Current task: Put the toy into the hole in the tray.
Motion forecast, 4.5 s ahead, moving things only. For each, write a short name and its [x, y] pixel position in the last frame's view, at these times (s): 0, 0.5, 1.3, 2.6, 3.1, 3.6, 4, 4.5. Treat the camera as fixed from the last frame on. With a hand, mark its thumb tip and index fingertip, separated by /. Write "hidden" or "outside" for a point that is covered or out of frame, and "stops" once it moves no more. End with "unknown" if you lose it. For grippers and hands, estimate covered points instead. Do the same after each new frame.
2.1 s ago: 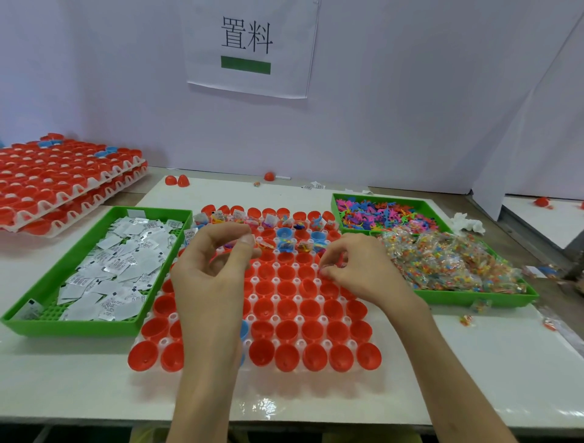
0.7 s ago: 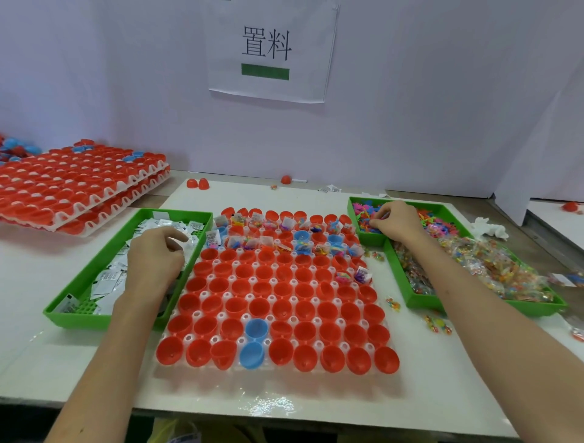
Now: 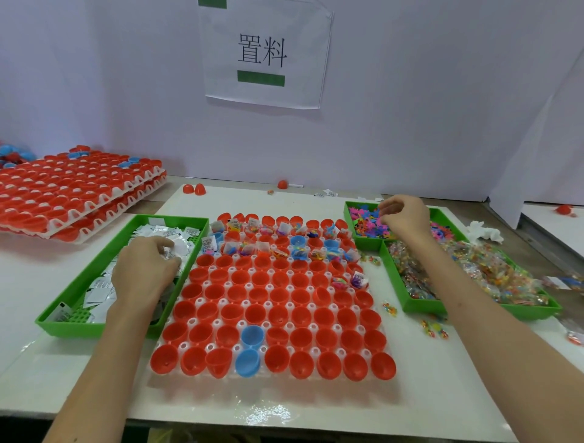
pink plastic toy: hidden [367, 212] [322, 235] [307, 246] [315, 252] [321, 253] [325, 255] [348, 262]
white paper strip: hidden hidden [314, 228] [311, 246] [317, 250] [323, 251] [325, 253] [348, 260]
small clear-wrapped candy: [390, 310] [390, 310] [390, 310] [390, 310] [390, 310] [390, 311] [389, 311] [399, 276]
left hand: [174, 257]/[172, 241] [153, 246]/[161, 231] [306, 223]/[313, 208] [306, 248]/[289, 232] [318, 254]/[298, 235] [323, 255]/[304, 238] [324, 258]/[308, 241] [351, 265]/[333, 248]
right hand: [382, 220]/[378, 209] [371, 214]/[360, 197] [328, 234]/[340, 226] [427, 267]/[430, 257] [381, 310]/[380, 304] [380, 314]/[381, 311] [384, 322]/[387, 322] [399, 269]/[398, 272]

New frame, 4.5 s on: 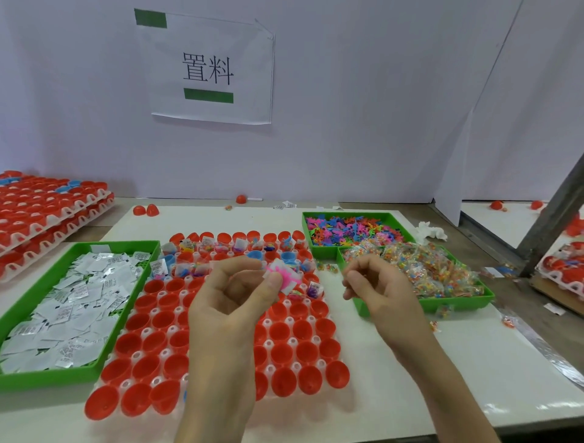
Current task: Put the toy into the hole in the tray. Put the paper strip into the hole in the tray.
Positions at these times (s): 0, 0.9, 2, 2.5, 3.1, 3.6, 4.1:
pink plastic toy: [286, 277] [273, 272] [286, 274] [274, 294] stops
white paper strip: [283, 275] [270, 272] [284, 275] [272, 296] hidden hidden hidden
left hand: [283, 280]/[269, 264] [276, 279]/[254, 262] [119, 314]/[121, 300] [105, 318]/[113, 303] [94, 320]/[114, 299] [88, 315]/[109, 290] [72, 281]/[67, 251]
right hand: [347, 276]/[344, 279] [275, 282]/[273, 263] [283, 269]/[279, 259] [275, 286]/[262, 283] [272, 288]/[265, 285] [296, 232]/[291, 232] [330, 239]/[327, 240]

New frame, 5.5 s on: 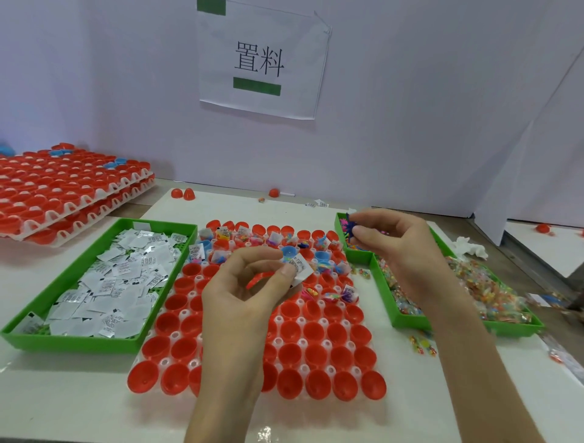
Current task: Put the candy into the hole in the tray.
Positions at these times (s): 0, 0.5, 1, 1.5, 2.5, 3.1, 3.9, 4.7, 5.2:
dark blue plastic toy: [352, 228] [330, 262] [319, 275] [318, 274] [335, 279] [336, 282] [335, 281] [335, 281] [349, 290]
white paper strip: [298, 269] [309, 266] [326, 267] [325, 271] [343, 276] [344, 280] [343, 278] [343, 279] [359, 290]
small clear-wrapped candy: hidden hidden hidden hidden hidden hidden hidden [412, 264] [338, 271]
left hand: [296, 272]/[287, 257] [309, 265]/[293, 251] [323, 276]/[313, 259] [320, 281]/[312, 262] [340, 286]/[321, 262] [342, 291]/[325, 273] [339, 288]/[325, 271] [343, 290]/[326, 271] [359, 300]/[345, 282]
right hand: [353, 230]/[349, 216] [334, 274]/[334, 252] [326, 277]/[335, 274] [401, 268]/[404, 256] [420, 268]/[415, 254] [412, 268]/[410, 260] [387, 262]/[387, 250] [416, 261]/[415, 264] [353, 277]/[348, 269]

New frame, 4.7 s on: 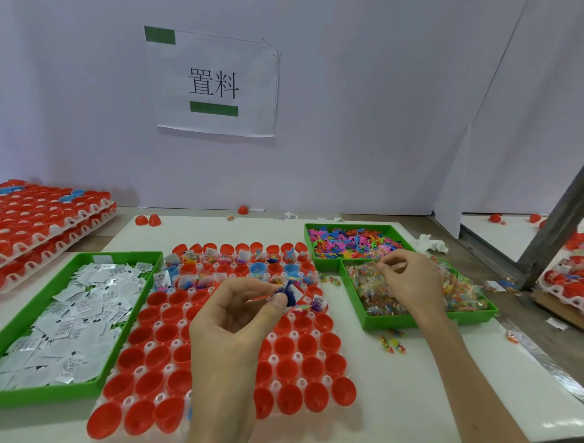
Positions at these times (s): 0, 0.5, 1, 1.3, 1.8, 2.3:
dark blue plastic toy: [287, 295] [305, 302] [275, 297] [275, 259] [259, 303] [257, 309]
white paper strip: [295, 292] [314, 300] [278, 293] [273, 267] [258, 308] hidden
small clear-wrapped candy: [376, 267] [296, 284] hidden hidden hidden hidden
left hand: [293, 304]/[280, 286] [310, 311]/[298, 295] [282, 310]/[264, 293] [194, 292]/[189, 285] [92, 301]/[92, 292] [122, 312]/[126, 302]
right hand: [379, 264]/[378, 266] [312, 288]/[305, 281] [278, 302]/[272, 289] [278, 260]/[271, 252] [255, 298]/[250, 295] [255, 302]/[247, 299]

